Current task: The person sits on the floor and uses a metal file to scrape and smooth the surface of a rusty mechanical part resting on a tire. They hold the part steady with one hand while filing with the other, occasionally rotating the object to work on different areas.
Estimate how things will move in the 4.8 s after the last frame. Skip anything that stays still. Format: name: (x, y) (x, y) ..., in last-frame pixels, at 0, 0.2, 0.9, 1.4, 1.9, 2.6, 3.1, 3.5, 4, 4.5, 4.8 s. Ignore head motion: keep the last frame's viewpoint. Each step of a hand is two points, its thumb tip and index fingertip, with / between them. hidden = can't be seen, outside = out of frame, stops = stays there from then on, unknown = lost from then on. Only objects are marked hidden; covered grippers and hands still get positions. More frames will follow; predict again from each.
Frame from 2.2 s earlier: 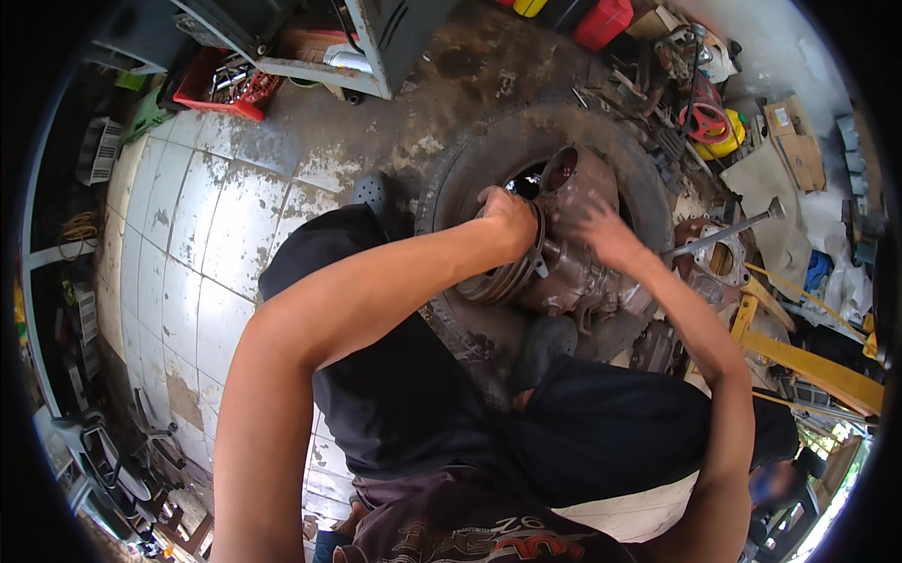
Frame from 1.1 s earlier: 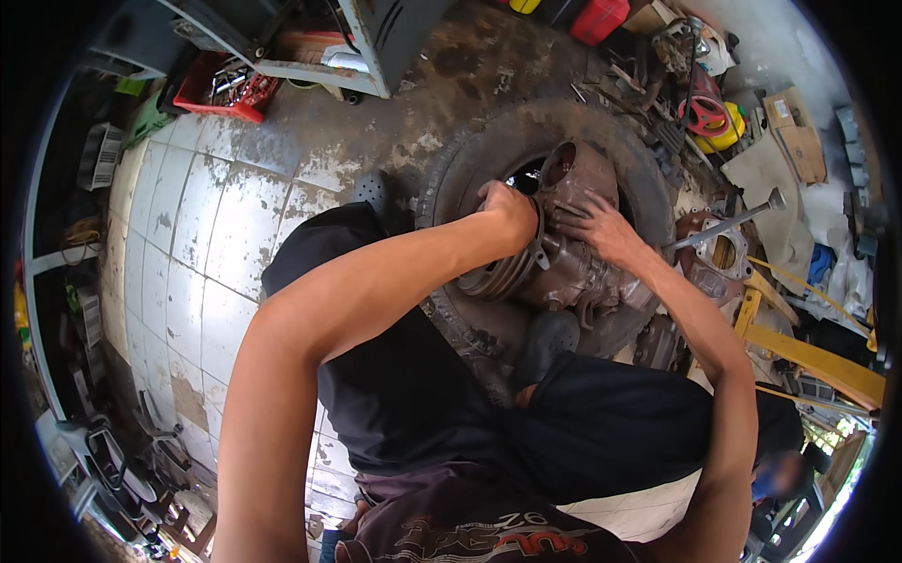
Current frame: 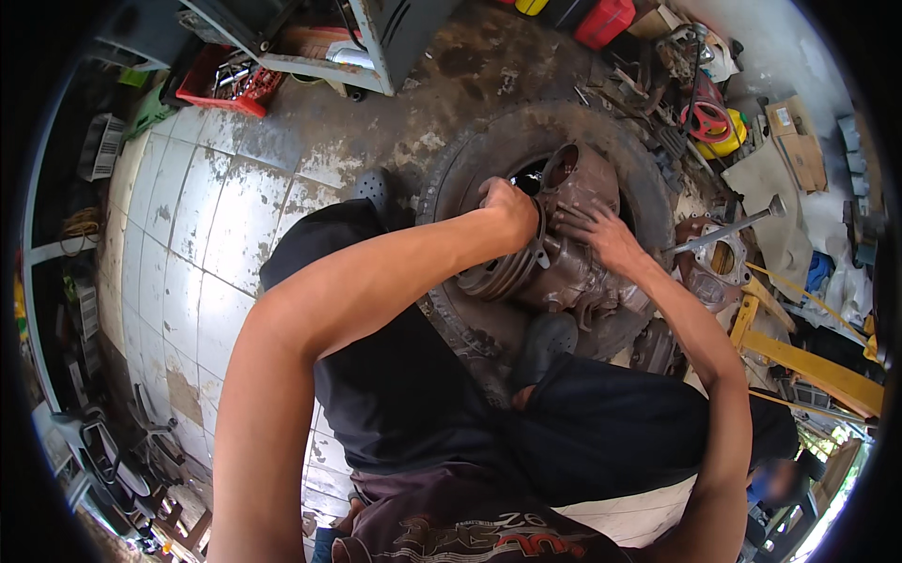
round metal drum with backing plate: (502, 258) (500, 255) (500, 258) (502, 258) (503, 257) (501, 257) (500, 256) (502, 251) (513, 236) stops
left hand: (505, 234)/(504, 221) (510, 236)/(510, 219) (511, 237)/(511, 223) (511, 232)/(510, 218) (513, 233)/(513, 219) (515, 233)/(515, 219) (513, 231)/(512, 219) (525, 219)/(527, 200) (546, 206)/(531, 198) stops
right hand: (592, 236)/(561, 218) (596, 226)/(562, 206) (594, 224)/(560, 204) (590, 213)/(566, 188) (601, 213)/(571, 177) (585, 193)/(579, 178) (584, 226)/(558, 202) (576, 223)/(575, 195) (557, 210)/(574, 200) (560, 214)/(581, 202) (557, 219)/(572, 199)

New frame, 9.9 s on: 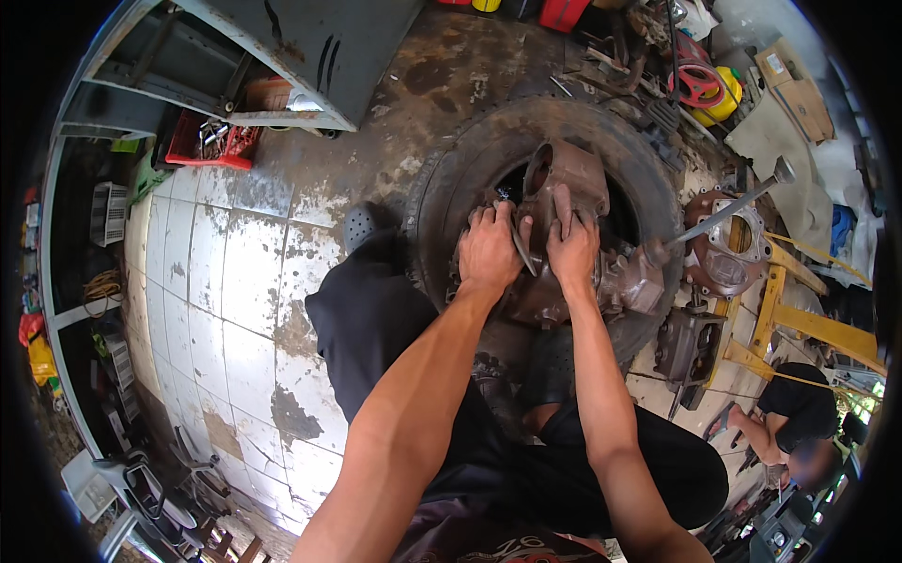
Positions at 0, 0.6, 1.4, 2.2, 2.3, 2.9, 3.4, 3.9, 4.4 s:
right hand: (552, 220)/(561, 200) (544, 225)/(549, 189) (527, 222)/(547, 199) (531, 219)/(549, 206) (530, 217)/(548, 205) (534, 215)/(552, 210) (528, 218)/(554, 209) (524, 214)/(549, 204) (525, 211)/(546, 206)

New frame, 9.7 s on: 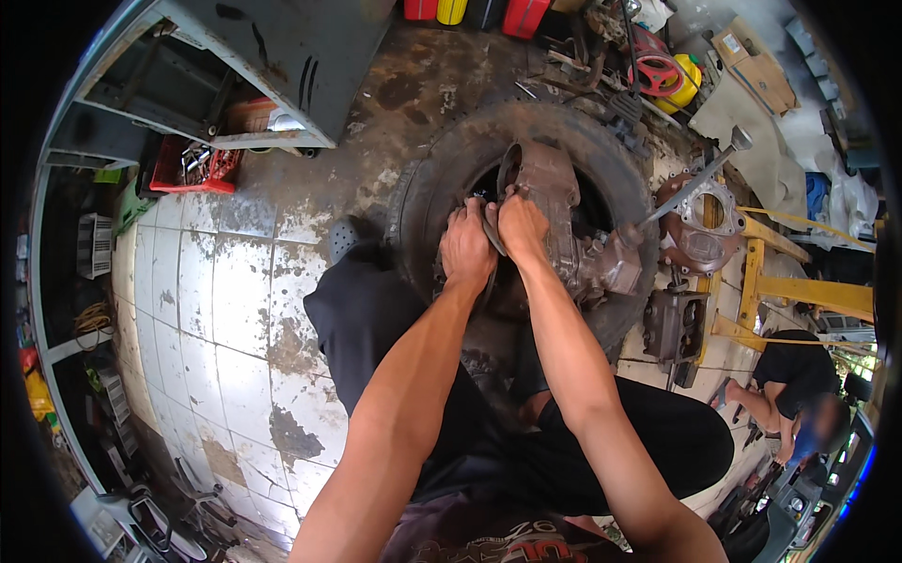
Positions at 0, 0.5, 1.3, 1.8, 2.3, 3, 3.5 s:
left hand: (492, 209)/(480, 209) (491, 208)/(478, 207) (494, 209)/(480, 208) (494, 210)/(479, 209) (496, 213)/(480, 210) (492, 212)/(479, 207) (483, 214)/(455, 184)
right hand: (496, 200)/(508, 205) (495, 203)/(511, 202) (503, 204)/(515, 214) (520, 210)/(524, 210) (523, 228)/(529, 203) (517, 209)/(521, 187) (594, 220)/(604, 211)

